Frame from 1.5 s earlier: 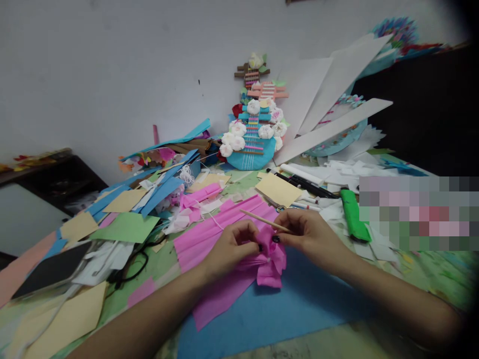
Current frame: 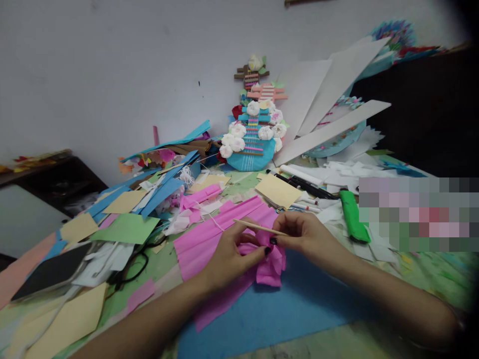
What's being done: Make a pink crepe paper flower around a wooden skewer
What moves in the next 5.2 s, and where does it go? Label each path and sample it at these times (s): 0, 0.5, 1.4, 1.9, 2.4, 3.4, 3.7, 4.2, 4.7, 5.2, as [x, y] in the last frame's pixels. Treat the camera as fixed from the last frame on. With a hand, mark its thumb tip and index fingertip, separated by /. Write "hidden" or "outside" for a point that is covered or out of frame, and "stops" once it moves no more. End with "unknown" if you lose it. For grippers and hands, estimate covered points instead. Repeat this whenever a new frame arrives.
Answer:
pink crepe paper flower: [270, 261] [274, 264] [275, 270] [274, 266] [273, 264] [269, 265] [269, 264] [262, 259] [262, 264] [261, 266]
wooden skewer: [265, 228] [265, 229] [268, 234] [269, 229] [268, 226] [269, 233] [269, 239] [268, 231] [260, 235] [256, 234]
left hand: [272, 250]/[264, 236] [276, 252]/[273, 250] [275, 257]/[277, 249] [271, 253]/[269, 248] [272, 253]/[265, 249] [268, 248]/[254, 251] [264, 247]/[251, 250] [257, 242]/[266, 231] [255, 246]/[269, 239] [264, 234]/[271, 237]
right hand: [273, 242]/[277, 238] [273, 240]/[280, 239] [275, 249]/[283, 243] [274, 246]/[281, 240] [275, 242]/[281, 240] [280, 242]/[275, 246] [277, 241]/[272, 244] [278, 229]/[269, 236] [282, 234]/[256, 227] [279, 235]/[257, 231]

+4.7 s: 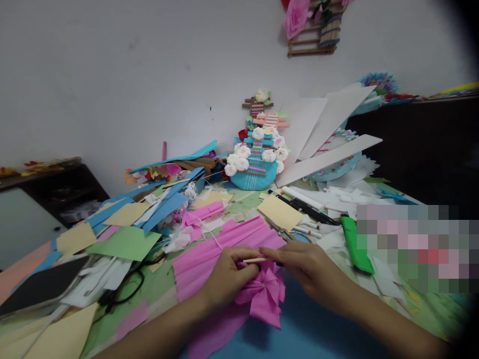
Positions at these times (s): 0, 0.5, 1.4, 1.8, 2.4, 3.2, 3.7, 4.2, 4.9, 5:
pink crepe paper flower: [265, 291] [264, 294] [273, 297] [278, 300] [278, 295] [275, 298] [271, 291] [268, 296] [268, 299] [269, 300]
wooden skewer: [263, 259] [260, 258] [273, 266] [275, 265] [275, 265] [275, 267] [274, 265] [273, 265] [268, 265] [267, 267]
left hand: [257, 271]/[271, 264] [267, 258]/[274, 262] [269, 269]/[272, 269] [268, 268]/[263, 272] [266, 278]/[273, 268] [262, 276]/[271, 274] [264, 276]/[275, 266] [261, 279]/[276, 271] [267, 276]/[274, 287] [269, 276]/[270, 295]
right hand: [285, 260]/[260, 250] [282, 260]/[260, 254] [278, 265]/[277, 272] [278, 265]/[280, 271] [278, 268]/[280, 270] [273, 269]/[282, 275] [275, 264]/[283, 273] [273, 264]/[281, 269] [277, 260]/[290, 277] [277, 260]/[292, 278]

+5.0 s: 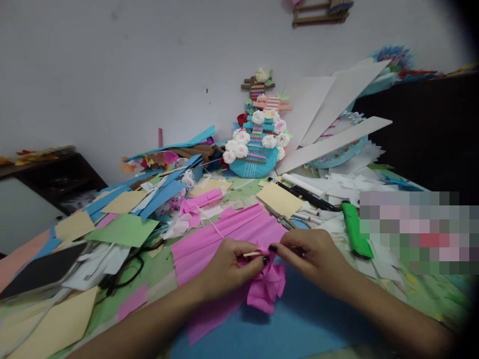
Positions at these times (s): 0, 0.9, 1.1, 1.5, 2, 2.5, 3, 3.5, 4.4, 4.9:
pink crepe paper flower: [267, 283] [269, 290] [268, 291] [266, 286] [267, 288] [272, 285] [272, 286] [268, 283] [270, 277] [262, 272]
wooden skewer: [266, 252] [274, 249] [273, 249] [270, 248] [271, 251] [272, 249] [276, 251] [271, 251] [273, 252] [269, 254]
left hand: [267, 260]/[268, 278] [272, 262]/[283, 243] [272, 259]/[283, 245] [265, 256]/[279, 255] [262, 260]/[280, 250] [264, 259]/[278, 245] [264, 260]/[281, 250] [261, 261]/[278, 250] [262, 262]/[274, 245] [251, 259]/[272, 238]
right hand: [275, 245]/[291, 263] [271, 251]/[289, 259] [272, 252]/[286, 256] [276, 251]/[278, 256] [272, 249]/[281, 256] [272, 248]/[283, 251] [274, 250]/[286, 265] [271, 250]/[281, 258] stops

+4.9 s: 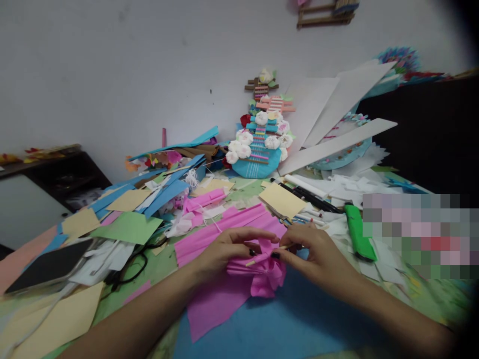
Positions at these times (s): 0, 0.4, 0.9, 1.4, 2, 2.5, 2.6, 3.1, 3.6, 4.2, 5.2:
pink crepe paper flower: [264, 271] [268, 280] [267, 280] [266, 275] [264, 276] [264, 280] [263, 280] [262, 287] [261, 282] [262, 279] [260, 277]
wooden skewer: [272, 254] [272, 257] [273, 256] [272, 257] [271, 260] [273, 264] [273, 264] [271, 267] [270, 261] [272, 261] [305, 245]
left hand: [254, 259]/[275, 238] [263, 263]/[271, 241] [263, 261]/[265, 259] [262, 257]/[263, 256] [259, 261]/[260, 258] [266, 275]/[260, 265] [266, 276]/[259, 266] [265, 278]/[260, 267] [264, 269]/[263, 262] [263, 262]/[262, 258] [263, 262]/[256, 247]
right hand: [274, 250]/[281, 258] [273, 254]/[281, 262] [273, 253]/[283, 259] [273, 254]/[283, 256] [272, 258]/[281, 259] [270, 265]/[282, 265] [271, 266]/[281, 265] [273, 268]/[278, 266] [269, 262]/[278, 261] [271, 256]/[278, 264] [286, 237]/[284, 238]

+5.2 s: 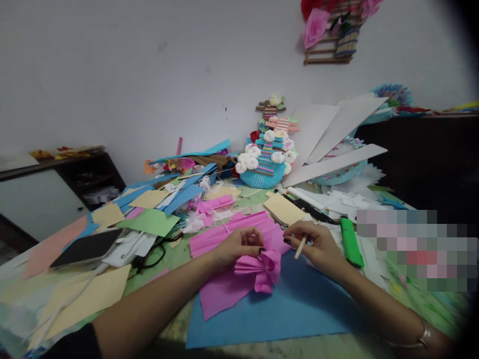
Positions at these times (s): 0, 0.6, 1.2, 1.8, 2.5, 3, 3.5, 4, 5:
pink crepe paper flower: [263, 267] [270, 275] [276, 271] [273, 267] [270, 267] [269, 274] [270, 277] [268, 269] [273, 269]
wooden skewer: [302, 245] [291, 259] [295, 255] [292, 251] [302, 283] [292, 279] [286, 277] [292, 276] [302, 269]
left hand: [266, 255]/[261, 244] [270, 261]/[265, 254] [272, 258]/[265, 254] [272, 253]/[262, 247] [267, 257]/[265, 251] [271, 262]/[267, 255] [269, 265]/[269, 246] [269, 259]/[265, 244] [271, 260]/[269, 245]
right hand: [286, 237]/[284, 239] [275, 255]/[277, 256] [279, 250]/[286, 255] [288, 254]/[278, 250] [286, 255]/[278, 261] [279, 263]/[268, 261] [278, 265]/[271, 266] [277, 262]/[274, 269] [277, 257]/[283, 262]

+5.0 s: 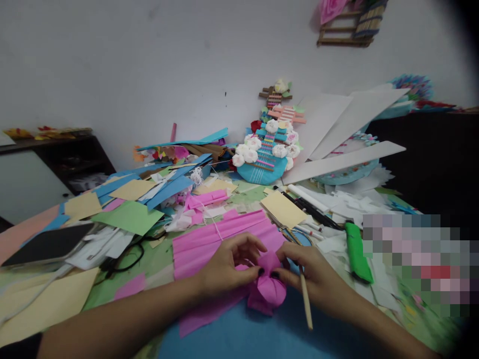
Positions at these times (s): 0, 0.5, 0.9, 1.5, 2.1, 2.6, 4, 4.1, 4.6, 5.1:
pink crepe paper flower: [267, 285] [268, 294] [264, 296] [265, 301] [265, 300] [265, 302] [267, 298] stops
wooden skewer: [304, 288] [299, 294] [283, 257] [269, 260] [292, 257] [298, 259] [297, 262] [297, 262] [283, 263] [282, 263]
left hand: [266, 274]/[264, 255] [270, 276]/[266, 260] [270, 273]/[268, 258] [268, 274]/[269, 259] [268, 271]/[270, 255] [269, 267]/[270, 264] [266, 273]/[272, 265] [266, 272]/[272, 264] [265, 274]/[269, 267] [265, 274]/[268, 268]
right hand: [274, 270]/[281, 277] [274, 272]/[279, 281] [277, 267]/[279, 248] [278, 259]/[262, 248] [278, 259]/[262, 255] [274, 263]/[262, 258] [275, 263]/[285, 271] [275, 263]/[285, 270] [275, 266]/[278, 271] [275, 264]/[277, 268]

